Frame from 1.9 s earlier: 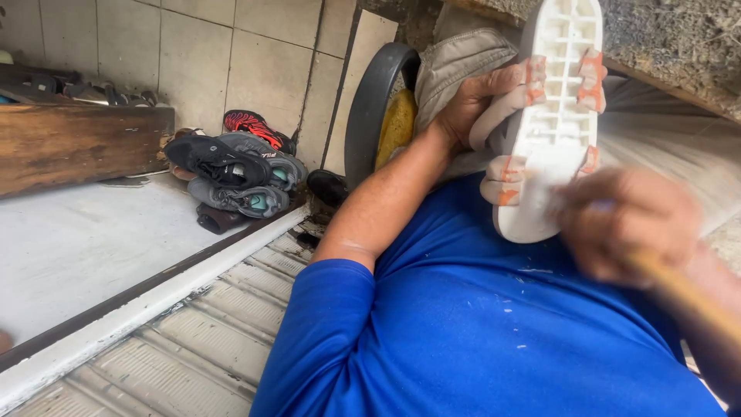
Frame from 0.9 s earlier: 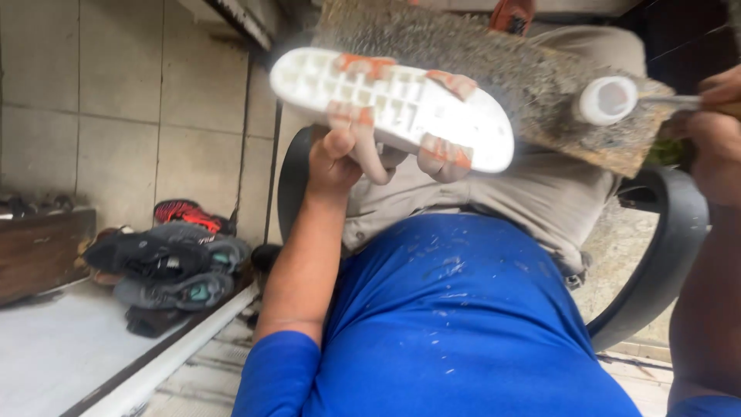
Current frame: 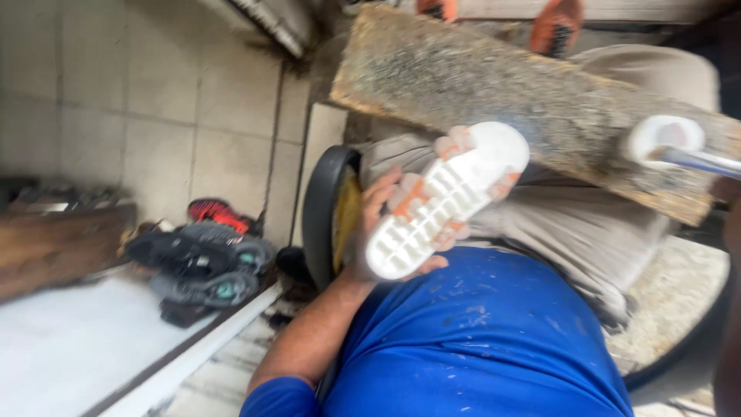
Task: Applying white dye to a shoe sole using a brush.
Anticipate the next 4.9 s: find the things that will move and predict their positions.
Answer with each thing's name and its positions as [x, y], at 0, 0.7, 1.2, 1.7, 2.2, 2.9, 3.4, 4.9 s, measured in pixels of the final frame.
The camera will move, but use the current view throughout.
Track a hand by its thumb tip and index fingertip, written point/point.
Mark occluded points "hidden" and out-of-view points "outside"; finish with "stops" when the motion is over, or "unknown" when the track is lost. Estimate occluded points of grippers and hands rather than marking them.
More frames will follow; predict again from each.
wooden-handled paintbrush: [720, 166] [599, 122] [583, 125] [611, 160] [569, 139] [570, 221] [596, 200] [548, 255]
left hand: [450, 265]/[392, 185] [438, 245]/[390, 191] [440, 243]/[397, 192] [439, 250]/[410, 193] [440, 246]/[409, 197] [431, 240]/[390, 195] [437, 253]/[390, 193] [441, 260]/[390, 191]
right hand: [672, 151]/[682, 143] [529, 136]/[548, 134] [509, 137]/[532, 129] [552, 145]/[574, 148] [493, 155]/[513, 152] [508, 185]/[512, 206] [526, 184]/[543, 188] [472, 214]/[484, 232]

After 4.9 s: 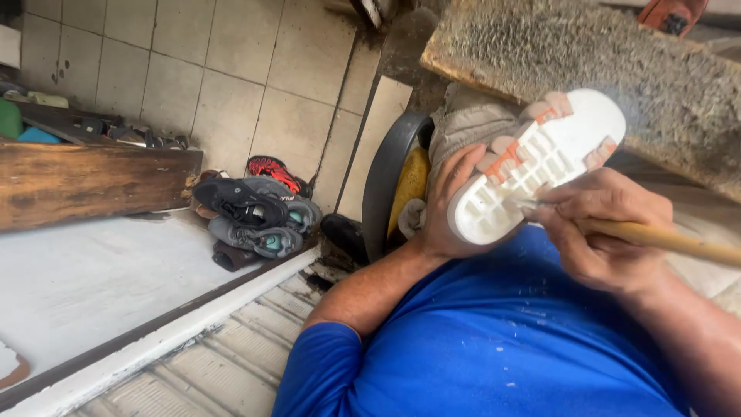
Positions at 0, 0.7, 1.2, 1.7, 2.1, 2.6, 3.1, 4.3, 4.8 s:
white-soled sandal with pink straps: [536, 166] [518, 165] [564, 130] [591, 153] [599, 158] [607, 140] [588, 152] [613, 163] [589, 155]
wooden-handled paintbrush: [648, 236] outside outside outside outside outside outside outside outside
left hand: [519, 230]/[479, 152] [506, 190]/[517, 107] [512, 43]/[615, 67] [594, 44]/[645, 99] [617, 47]/[660, 93] [614, 29]/[675, 85] [600, 50]/[663, 100] [633, 82]/[720, 101] [599, 52]/[638, 86]
right hand: [566, 185]/[574, 206] outside outside outside outside [703, 176]/[697, 174] outside/[735, 171] outside outside

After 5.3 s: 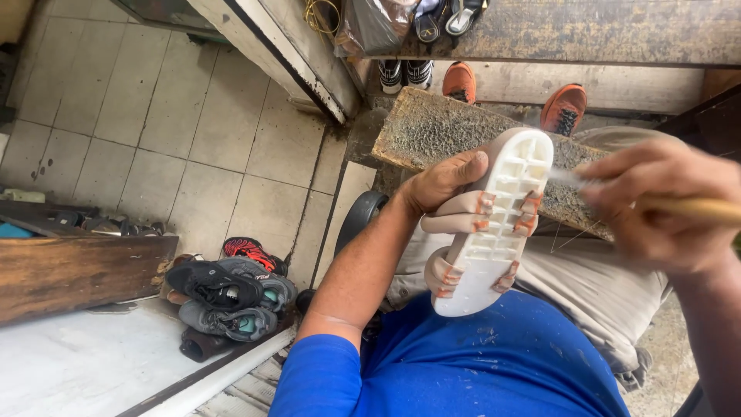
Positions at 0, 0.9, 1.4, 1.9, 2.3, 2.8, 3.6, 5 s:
white-soled sandal with pink straps: [493, 222] [509, 216] [509, 206] [505, 191] [501, 180] [405, 126] [642, 5] outside
wooden-handled paintbrush: [671, 204] [649, 191] [620, 240] [596, 266] [593, 300] [604, 259] outside [739, 274]
left hand: [484, 158]/[515, 170] [503, 154]/[540, 149] [494, 140]/[530, 143] [489, 126]/[521, 145] [482, 119]/[520, 142] [343, 96]/[385, 85] [610, 100]/outside outside
right hand: [594, 193]/[601, 196] [565, 175]/[585, 188] [539, 235]/[537, 234] [505, 250]/[516, 261] [492, 282]/[499, 284] [614, 319]/[621, 313] [705, 228]/[712, 235] [724, 243]/[728, 236]

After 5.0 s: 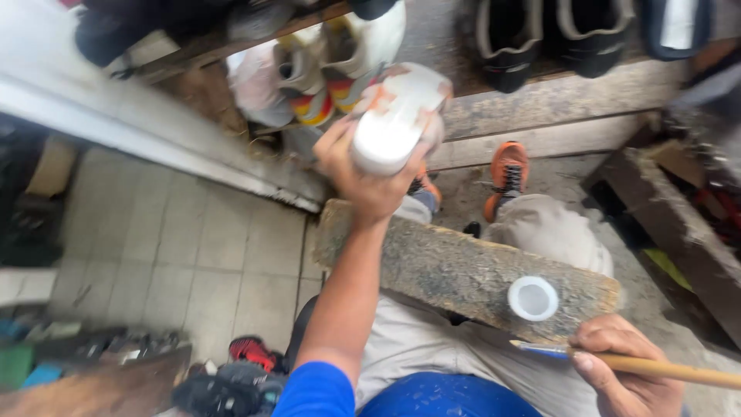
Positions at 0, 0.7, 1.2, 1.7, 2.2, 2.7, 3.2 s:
white-soled sandal with pink straps: [401, 118] [274, 200] [325, 209] [383, 211] [682, 282] outside outside
wooden-handled paintbrush: [637, 365] [721, 243] outside outside outside stops
left hand: [423, 146]/[359, 128] [290, 237]/[229, 229] [344, 245]/[290, 223] [368, 213]/[358, 218] outside [685, 345]/[718, 337] [440, 173]/[423, 115]
right hand: [578, 353]/[582, 344] [740, 313]/outside outside outside outside/[705, 242] unknown

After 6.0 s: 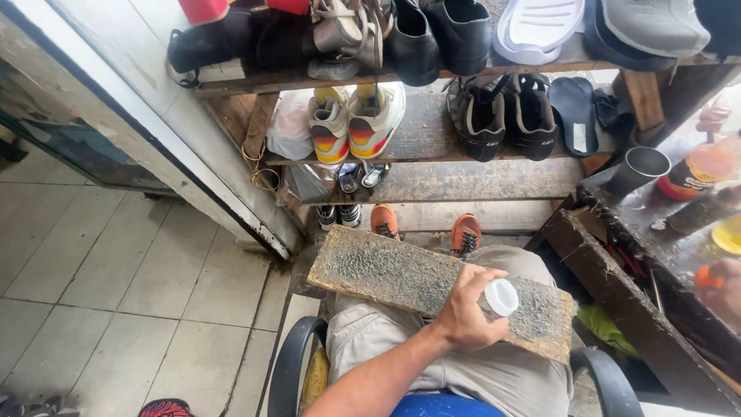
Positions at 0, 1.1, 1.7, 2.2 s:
small white dye jar: [498, 299] outside [482, 367] [489, 373]
orange jar lid: [709, 279] [496, 415] [547, 383] [569, 383]
left hand: [502, 321]/[501, 275] outside/[537, 392] [505, 364]/[492, 308] [523, 398]/[505, 302]
right hand: [697, 278]/[698, 270] outside [525, 391]/[517, 369] [536, 389]/[533, 351]

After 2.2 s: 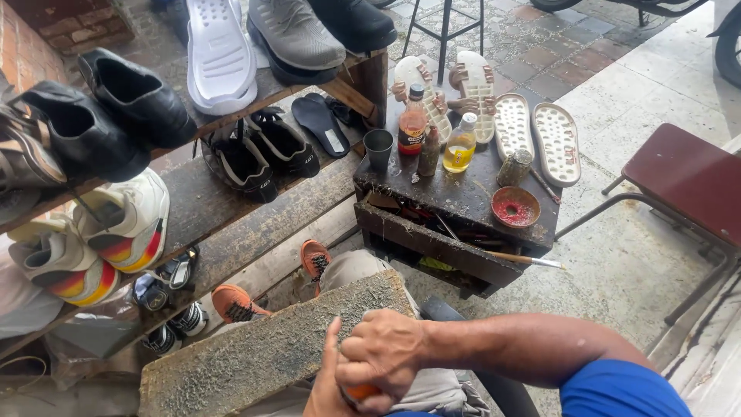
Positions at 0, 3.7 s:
small white dye jar: [357, 393] [465, 194]
crusty wooden board: [278, 351] outside
left hand: [386, 395]/[333, 322] [312, 362]/[303, 360]
right hand: [358, 406]/[347, 367] [655, 380]/[668, 362]

